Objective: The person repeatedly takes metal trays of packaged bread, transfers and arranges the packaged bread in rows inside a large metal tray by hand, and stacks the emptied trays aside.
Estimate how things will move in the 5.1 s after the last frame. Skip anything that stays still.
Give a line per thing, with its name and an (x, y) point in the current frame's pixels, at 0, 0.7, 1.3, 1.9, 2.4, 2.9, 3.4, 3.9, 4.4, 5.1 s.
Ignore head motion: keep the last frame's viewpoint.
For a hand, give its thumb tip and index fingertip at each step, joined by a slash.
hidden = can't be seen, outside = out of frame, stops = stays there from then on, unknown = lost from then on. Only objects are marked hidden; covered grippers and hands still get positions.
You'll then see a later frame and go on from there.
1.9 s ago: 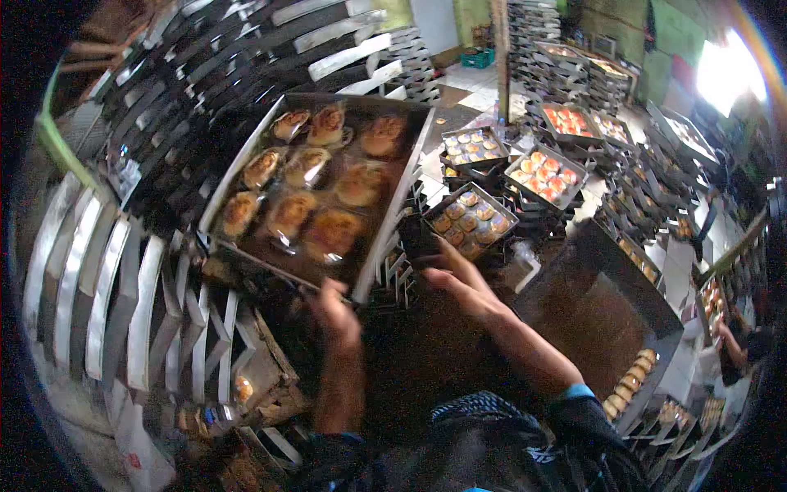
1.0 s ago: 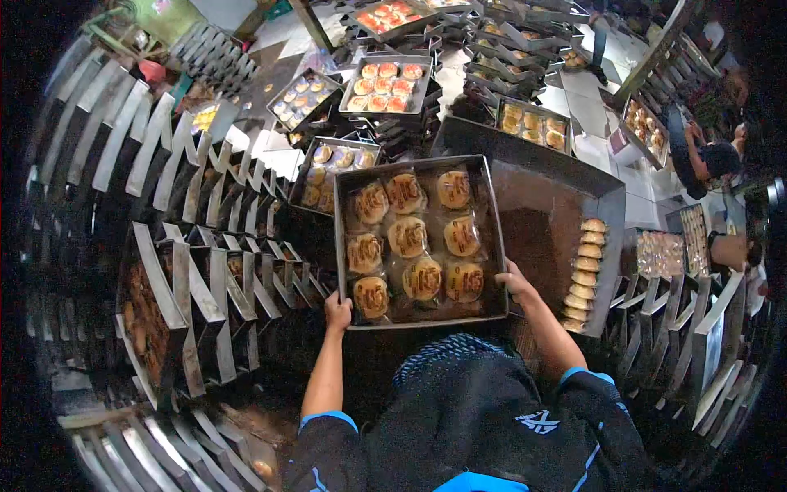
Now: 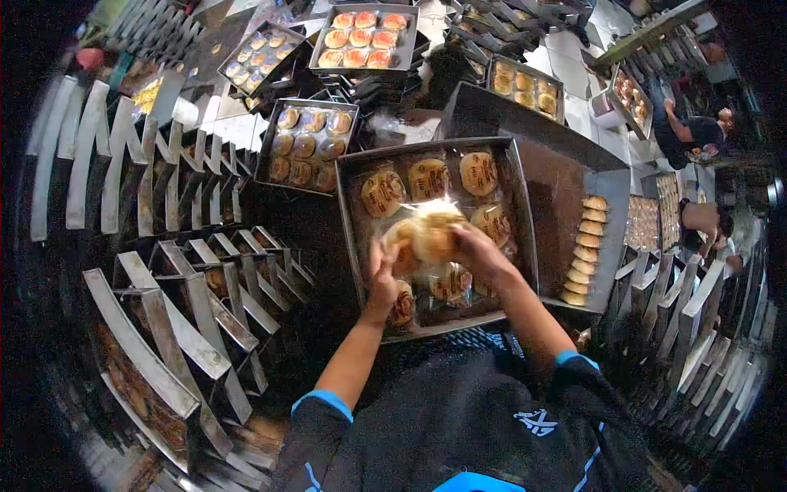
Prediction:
bunch of packaged buns: (422, 236) (428, 169) (605, 178) (595, 182) (589, 179) (597, 182) stops
bunch of packaged buns: (473, 258) (473, 258) (473, 258) (473, 258) (473, 258) (473, 258) (473, 258) (454, 274) (458, 284) (477, 245)
left hand: (392, 239)/(384, 221) (400, 183)/(404, 167) (610, 176)/(609, 173) (590, 163)/(585, 175) (573, 183)/(568, 184) (587, 158)/(589, 163) (506, 221)/(487, 192) (421, 296)/(373, 280) (394, 295)/(373, 284) (452, 257)/(454, 237)
right hand: (458, 223)/(443, 222) (453, 159)/(451, 155) (631, 185)/(619, 176) (604, 214)/(609, 192) (612, 220)/(605, 205) (618, 228)/(627, 216) (592, 247)/(602, 223) (498, 254)/(521, 226) (516, 295)/(520, 280) (496, 246)/(494, 227)

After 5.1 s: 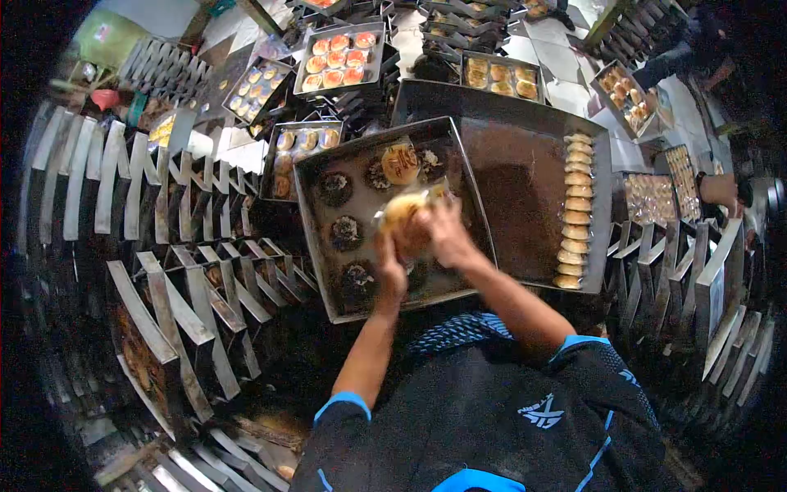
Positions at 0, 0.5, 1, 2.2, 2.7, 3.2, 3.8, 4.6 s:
square metal baking tray: (393, 221) (393, 221) (393, 221) (393, 221) (393, 221) (527, 172) (733, 338) hidden
bunch of packaged buns: (411, 219) (427, 198) (387, 140) (547, 255) stops
left hand: (385, 232)/(390, 215) (405, 201)/(417, 182) (365, 149)/(378, 141) (529, 226)/(528, 241) (480, 320)/(477, 323) (452, 255)/(453, 250) (658, 277)/(662, 264) (184, 446)/(175, 437)
right hand: (419, 215)/(427, 200) (448, 178)/(431, 176) (408, 122)/(390, 129) (537, 209)/(534, 206) (523, 231)/(523, 219) (596, 314)/(612, 282) (700, 370)/(701, 364) (537, 204)/(552, 182)

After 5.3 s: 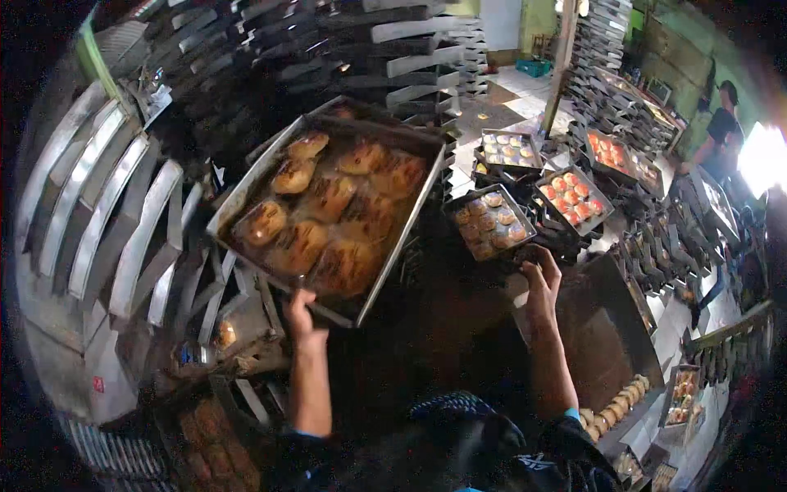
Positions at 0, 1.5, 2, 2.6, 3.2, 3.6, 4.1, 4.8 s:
square metal baking tray: (327, 212) (565, 300) (551, 305) stops
bunch of packaged buns: (334, 228) (544, 327) (521, 339) (560, 339) (542, 307) (577, 285) (589, 279) (598, 396)
bunch of packaged buns: (290, 178) (525, 272) stops
left hand: (301, 285)/(305, 292) (535, 265)/(538, 247) (527, 335)/(522, 308) (561, 329)/(567, 316) (560, 278)/(560, 279) (586, 252)/(593, 262) (602, 252)/(603, 264) (622, 369)/(611, 381)
right hand: (530, 259)/(530, 243) (538, 375)/(540, 375) (537, 358)/(553, 366) (590, 334)/(587, 327) (573, 306)/(566, 315) (613, 279)/(596, 270) (629, 277)/(615, 276) (624, 393)/(621, 394)

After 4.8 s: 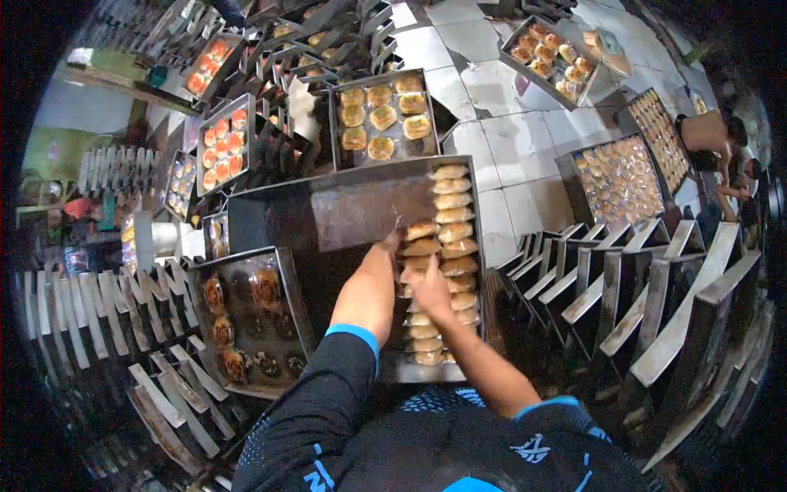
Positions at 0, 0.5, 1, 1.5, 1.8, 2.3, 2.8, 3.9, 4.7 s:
bunch of packaged buns: (223, 330) (223, 330) (248, 357) (220, 330) (238, 335) (232, 289) (240, 303) (412, 196) (414, 195)
left hand: (398, 211)/(412, 225) (367, 261)/(350, 243) (244, 365)/(227, 360) (209, 338)/(208, 332) (220, 338)/(225, 329) (214, 297)/(213, 278) (205, 314)/(224, 286) (366, 179)/(375, 183) (218, 364)/(233, 359)
right hand: (408, 266)/(421, 249) (390, 279)/(401, 244) (258, 359)/(265, 358) (218, 319)/(220, 320) (239, 320)/(250, 319) (224, 290)/(228, 280) (242, 316)/(264, 276) (406, 213)/(406, 175) (308, 357)/(316, 343)

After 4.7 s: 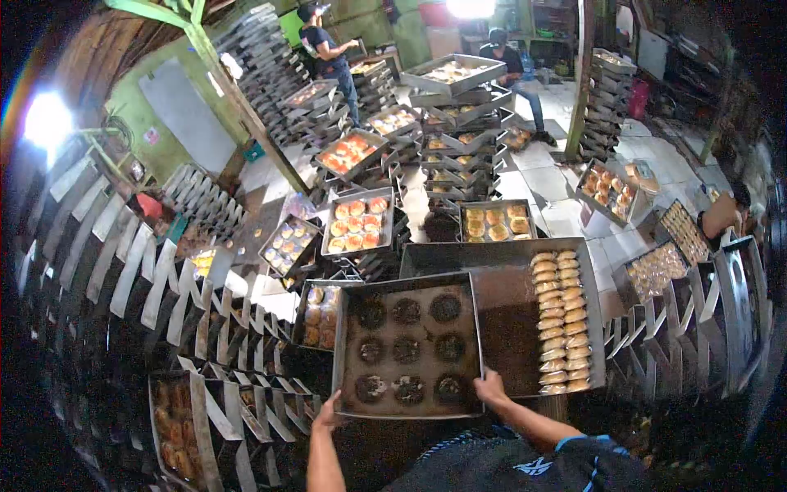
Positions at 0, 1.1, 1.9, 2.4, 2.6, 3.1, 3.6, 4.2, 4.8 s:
square metal baking tray: (178, 430) (178, 430) (178, 430) (244, 421) (314, 410) (409, 358) (401, 357) stops
bunch of packaged buns: hidden hidden hidden (257, 442) (330, 434) (420, 393) (397, 386) (411, 391) (405, 401)
bunch of packaged buns: hidden hidden hidden (207, 398) (279, 360) (404, 308) (414, 317) (422, 317) (422, 317)
left hand: (338, 387)/(349, 391) (652, 331)/(650, 292) outside outside outside (358, 408)/(359, 409) (341, 363)/(335, 359) (410, 387)/(371, 379) (371, 407)/(370, 390)
right hand: (473, 374)/(476, 367) (745, 320)/(747, 348) (231, 455)/(210, 442) (257, 430)/(237, 409) (345, 359)/(338, 365) (505, 372)/(496, 376) (464, 415)/(460, 421) (443, 396)/(453, 370) (446, 384)/(437, 383)

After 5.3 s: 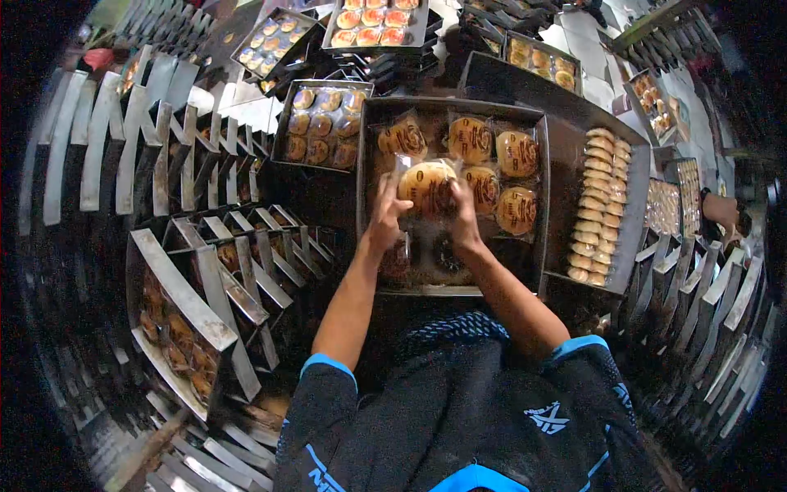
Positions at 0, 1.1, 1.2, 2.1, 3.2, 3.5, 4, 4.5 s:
bunch of packaged buns: (427, 187) (475, 183) (493, 197) (566, 244) stops
bunch of packaged buns: (492, 154) (492, 154) (492, 154) (492, 154) (453, 172) (415, 160) (453, 131) (535, 143)
left hand: (409, 198)/(403, 160) (445, 191)/(459, 183) (468, 205)/(479, 190) (559, 203)/(555, 217) (405, 202)/(396, 184) (403, 157)/(396, 137) (421, 124)/(432, 118) (528, 137)/(533, 124)
right hand: (456, 182)/(441, 177) (502, 184)/(496, 162) (530, 211)/(513, 171) (573, 252)/(583, 220) (501, 160)/(524, 158) (433, 143)/(429, 145) (484, 119)/(487, 117) (579, 131)/(548, 112)

